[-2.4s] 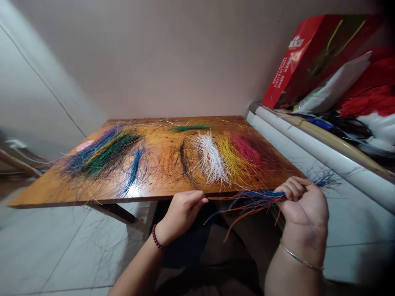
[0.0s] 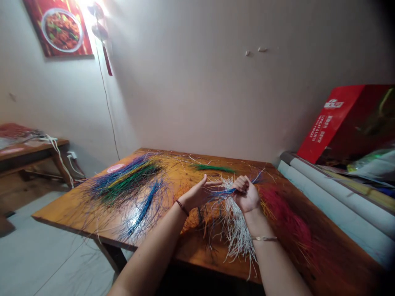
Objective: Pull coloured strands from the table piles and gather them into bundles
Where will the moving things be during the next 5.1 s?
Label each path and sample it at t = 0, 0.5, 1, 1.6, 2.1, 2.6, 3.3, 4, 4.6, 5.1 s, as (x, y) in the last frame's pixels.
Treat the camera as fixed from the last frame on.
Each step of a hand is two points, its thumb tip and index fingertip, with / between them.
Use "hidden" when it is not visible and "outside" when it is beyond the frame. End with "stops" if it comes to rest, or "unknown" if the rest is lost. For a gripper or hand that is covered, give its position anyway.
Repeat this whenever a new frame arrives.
bundle of mostly blue strands: (233, 191) (235, 185) (236, 184) (239, 185) (239, 185) (239, 184) (241, 184) (256, 180) (244, 183) (247, 183)
left hand: (207, 174)/(225, 183) (218, 192)/(222, 191) (221, 195)/(223, 194) (229, 212)/(224, 214) (227, 214)/(219, 216) (228, 207)/(224, 211) (189, 169)/(190, 172) (179, 165)/(181, 170) (191, 184)/(186, 186) (191, 180)/(188, 183)
right hand: (243, 176)/(250, 187) (238, 179)/(240, 175) (239, 179)/(240, 173) (241, 179)/(243, 171) (240, 179)/(241, 170) (241, 179)/(244, 172) (244, 178)/(247, 174) (254, 178)/(258, 178) (245, 177)/(248, 182) (246, 177)/(250, 182)

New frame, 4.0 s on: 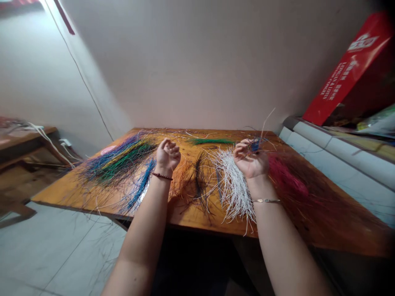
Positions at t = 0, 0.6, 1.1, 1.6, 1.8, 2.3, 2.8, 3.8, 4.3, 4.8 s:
bundle of mostly blue strands: (254, 146) (241, 151) (244, 151) (254, 146) (271, 145) (250, 147) (240, 148) (238, 149) (227, 152) (226, 154)
left hand: (170, 139)/(172, 144) (186, 158)/(181, 160) (185, 154)/(182, 157) (197, 145)/(195, 150) (214, 157)/(210, 162) (216, 159)/(226, 162) (212, 159)/(215, 162) (143, 123)/(146, 131) (181, 144)/(183, 149) (183, 144)/(195, 146)
right hand: (253, 144)/(256, 144) (242, 145)/(246, 149) (243, 145)/(247, 149) (254, 144)/(259, 149) (270, 145)/(271, 145) (251, 139)/(255, 147) (246, 137)/(246, 146) (245, 137)/(243, 146) (222, 145)/(221, 155) (233, 141)/(233, 154)

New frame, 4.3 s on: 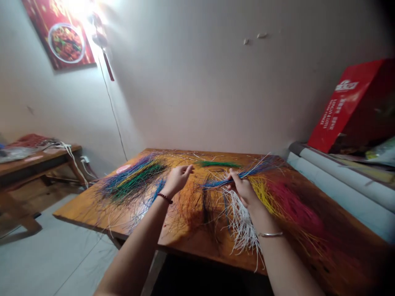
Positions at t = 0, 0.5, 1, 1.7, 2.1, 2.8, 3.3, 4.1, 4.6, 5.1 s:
bundle of mostly blue strands: (235, 178) (233, 179) (234, 180) (226, 186) (226, 186) (233, 182) (235, 181) (231, 184) (228, 185) (227, 183)
left hand: (192, 167)/(193, 172) (193, 168)/(204, 170) (221, 192)/(227, 187) (222, 194)/(223, 196) (221, 195)/(224, 195) (210, 181)/(208, 182) (193, 170)/(192, 171) (157, 179)/(155, 183) (190, 169)/(193, 169) (215, 177)/(222, 174)
right hand: (229, 170)/(229, 180) (239, 168)/(240, 180) (238, 169)/(244, 180) (233, 169)/(236, 183) (231, 170)/(236, 183) (237, 168)/(242, 181) (240, 168)/(245, 180) (236, 168)/(239, 181) (223, 175)/(219, 179) (218, 180)/(217, 180)

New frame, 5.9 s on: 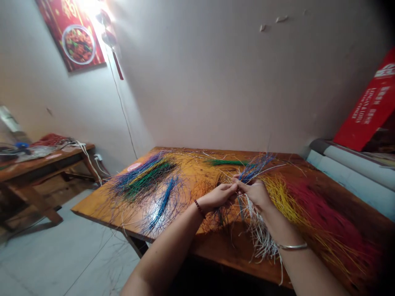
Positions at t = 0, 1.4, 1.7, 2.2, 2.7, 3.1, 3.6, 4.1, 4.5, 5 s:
bundle of mostly blue strands: (241, 181) (226, 178) (225, 178) (223, 177) (207, 171) (205, 170) (206, 171) (208, 171) (221, 173) (225, 176)
right hand: (232, 181)/(234, 179) (234, 175)/(237, 180) (234, 175)/(235, 179) (235, 176)/(235, 178) (242, 172)/(239, 171) (245, 174)/(242, 175) (240, 173)/(239, 177) (236, 176)/(235, 176) (232, 178)/(232, 175) (235, 176)/(235, 177)

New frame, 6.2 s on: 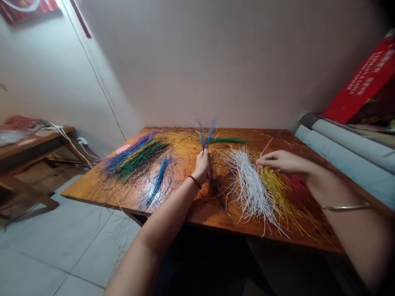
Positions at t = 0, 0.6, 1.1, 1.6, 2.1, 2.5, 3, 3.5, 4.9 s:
bundle of mostly blue strands: (205, 150) (206, 148) (208, 148) (198, 144) (198, 143) (197, 144) (171, 134) (198, 141) (213, 148)
left hand: (207, 148)/(209, 154) (210, 146)/(211, 154) (212, 146)/(213, 155) (202, 140)/(204, 148) (200, 139)/(204, 147) (198, 140)/(201, 147) (172, 134)/(173, 139) (203, 140)/(203, 148) (217, 149)/(216, 157)
right hand: (256, 163)/(259, 167) (219, 160)/(217, 161) (217, 166)/(214, 162) (249, 132)/(249, 133) (207, 159)/(206, 152) (211, 147)/(210, 149) (204, 161)/(205, 163) (208, 149)/(206, 148) (226, 146)/(222, 149)

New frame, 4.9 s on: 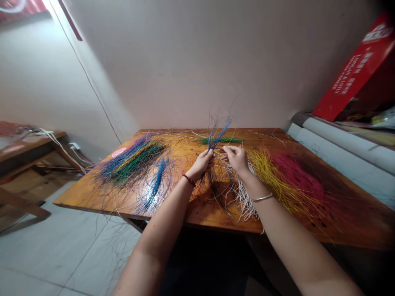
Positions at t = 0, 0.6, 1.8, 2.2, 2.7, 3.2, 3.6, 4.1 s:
right hand: (223, 146)/(220, 149) (225, 146)/(221, 150) (224, 145)/(222, 145) (225, 145)/(224, 147) (217, 149)/(216, 150) (219, 149)/(220, 152) (224, 147)/(226, 151) (248, 134)/(246, 137)

